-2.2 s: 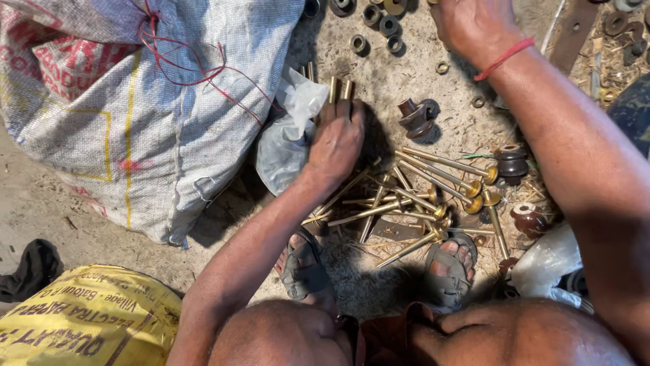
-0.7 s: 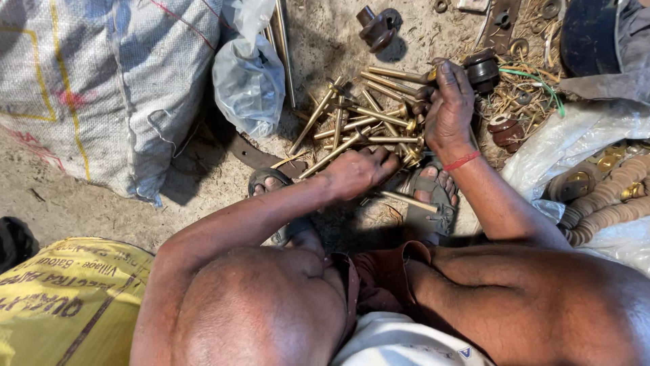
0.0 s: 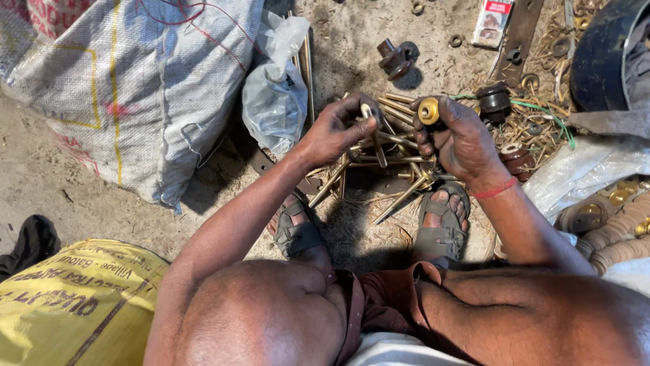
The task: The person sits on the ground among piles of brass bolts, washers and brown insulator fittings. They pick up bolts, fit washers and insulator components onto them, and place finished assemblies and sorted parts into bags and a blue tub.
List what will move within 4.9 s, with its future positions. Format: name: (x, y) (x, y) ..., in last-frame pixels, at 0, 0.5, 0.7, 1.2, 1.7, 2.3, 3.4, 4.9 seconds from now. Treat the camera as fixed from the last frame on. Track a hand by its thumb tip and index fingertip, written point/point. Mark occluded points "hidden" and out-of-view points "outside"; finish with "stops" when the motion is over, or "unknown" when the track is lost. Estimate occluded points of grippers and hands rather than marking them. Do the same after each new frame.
brass rod: (374, 135) (363, 145) (360, 147) (342, 133) (340, 135) (348, 141) hidden hidden
brass cap washer: (429, 111) (408, 125) (405, 133) (407, 133) (397, 124) (398, 126) hidden hidden
brass rod: hidden hidden hidden hidden hidden hidden (336, 71) (348, 114)
brass cap washer: hidden hidden hidden hidden hidden hidden outside (414, 102)
left hand: (376, 123)/(370, 123) (381, 139)/(381, 151) (379, 137)/(378, 154) (372, 142)/(375, 127) (381, 139)/(373, 120) (390, 142)/(379, 123) (344, 66)/(341, 40) (369, 119)/(373, 101)
right hand: (441, 100)/(417, 102) (409, 144)/(407, 111) (409, 153)/(404, 122) (416, 125)/(408, 133) (436, 99)/(413, 102) (405, 128)/(406, 96) outside (453, 79)/(432, 85)

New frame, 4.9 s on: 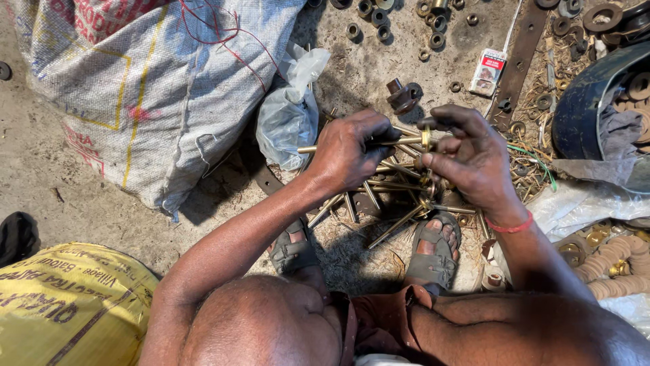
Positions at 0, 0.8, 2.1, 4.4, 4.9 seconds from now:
brass rod: (364, 144) (363, 145) (367, 178) (390, 121) (390, 121)
brass cap washer: (426, 139) (423, 142) (420, 159) (421, 106) (421, 106)
brass rod: hidden hidden hidden (350, 96) (369, 110)
left hand: (383, 151)/(389, 135) (383, 154)/(392, 140) (379, 169)/(386, 192) (355, 93)/(354, 80) (349, 86)/(358, 84)
right hand: (463, 122)/(441, 126) (425, 159)/(425, 123) (417, 169)/(409, 147) (456, 22)/(461, 5) (445, 16)/(440, 18)

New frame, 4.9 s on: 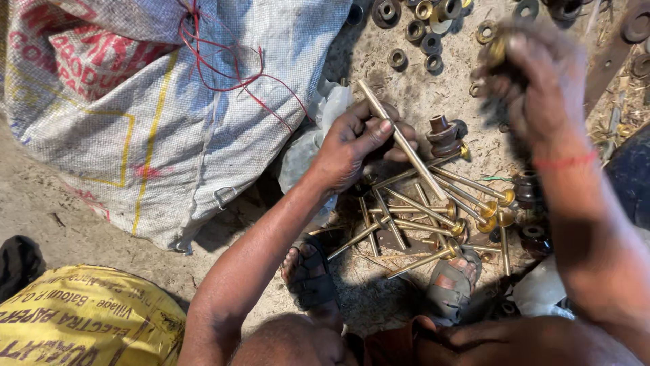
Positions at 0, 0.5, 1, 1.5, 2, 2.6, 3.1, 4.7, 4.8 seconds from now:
brass rod: (401, 139) (443, 199) (442, 206) (411, 201) (406, 199) (400, 197) (452, 177) stops
brass cap washer: (498, 49) (462, 153) (491, 201) (473, 198) (470, 199) (457, 198) (491, 160) stops
brass rod: hidden hidden hidden hidden hidden hidden (329, 105) (381, 153) (382, 153)
left hand: (386, 123)/(395, 116) (422, 215)/(423, 181) (453, 199)/(439, 203) (434, 206)/(442, 194) (435, 206)/(434, 191) (435, 205)/(425, 189) (343, 132)/(353, 120) (379, 145)/(397, 139) (378, 145)/(397, 139)
right hand: (512, 47)/(502, 43) (475, 154)/(450, 138) (488, 220)/(495, 181) (481, 209)/(476, 190) (496, 208)/(490, 176) (487, 200)/(480, 174) (517, 162)/(516, 155) unknown

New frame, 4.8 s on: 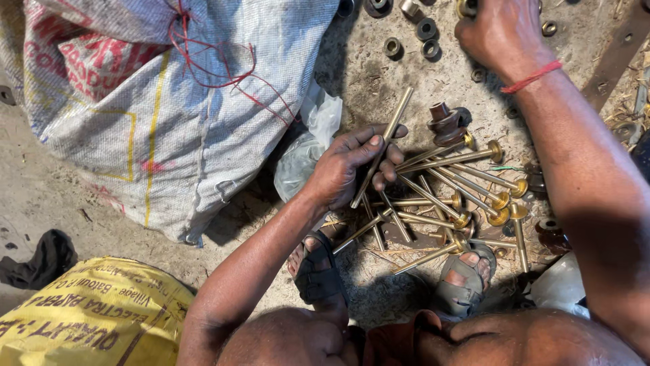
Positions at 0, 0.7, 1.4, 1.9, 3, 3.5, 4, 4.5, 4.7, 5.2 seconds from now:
brass rod: (383, 146) (450, 176) (431, 176) (409, 177) (400, 179) (413, 192) (393, 199) (389, 191) (392, 200) (394, 198)
brass cap washer: (466, 7) (487, 115) (491, 166) (473, 179) (474, 183) (473, 190) (451, 187) stops
left hand: (378, 138)/(399, 132) (442, 206)/(461, 160) (435, 185)/(443, 168) (424, 193)/(427, 177) (423, 191)/(423, 178) (418, 189)/(417, 173) (402, 192)/(404, 190) (398, 179)/(397, 175) (404, 185)/(405, 194) (409, 195)/(402, 180)
right hand: (475, 24)/(478, 5) (510, 118)/(486, 102) (499, 192)/(505, 157) (486, 201)/(483, 169) (524, 165)/(493, 152) (470, 213)/(470, 184) (456, 200)/(452, 175) (458, 176)/(453, 161) (450, 204)/(450, 174) (452, 202)/(448, 175)

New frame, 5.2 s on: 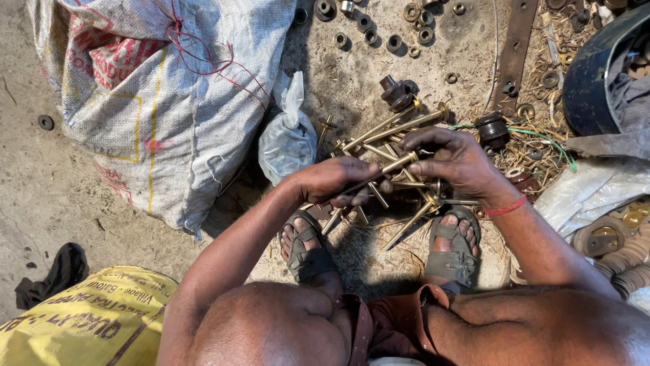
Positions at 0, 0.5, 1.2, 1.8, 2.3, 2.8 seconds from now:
brass rod: (370, 177) (375, 178) (437, 134) stops
brass cap washer: (415, 156) (420, 153) (476, 143) stops
left hand: (381, 170)/(376, 162) (375, 173)/(379, 179) (370, 167)/(373, 156) (369, 168)/(373, 155) (358, 155)/(363, 135) (233, 21)/outside
right hand: (416, 166)/(411, 146) (420, 159)/(413, 142) (412, 141)/(406, 153) (414, 156)/(403, 154) (422, 149)/(425, 142) (412, 40)/(409, 33)

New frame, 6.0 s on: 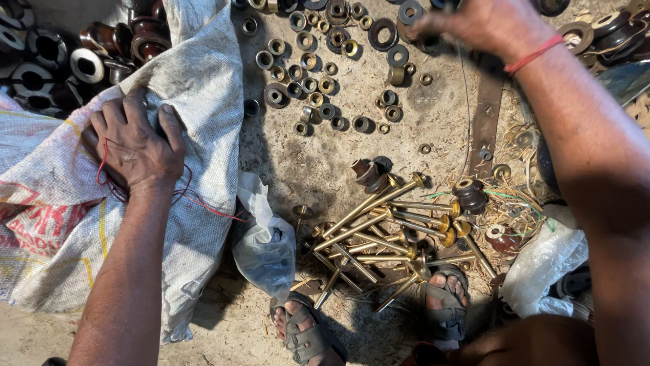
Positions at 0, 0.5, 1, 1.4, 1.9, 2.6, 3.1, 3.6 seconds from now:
left hand: (164, 117)/(140, 92) (160, 120)/(136, 99) (159, 120)/(135, 99) (158, 119)/(135, 92) (157, 117)/(135, 94) (160, 112)/(141, 85) (134, 97)/(112, 79) (437, 176)/(446, 158)

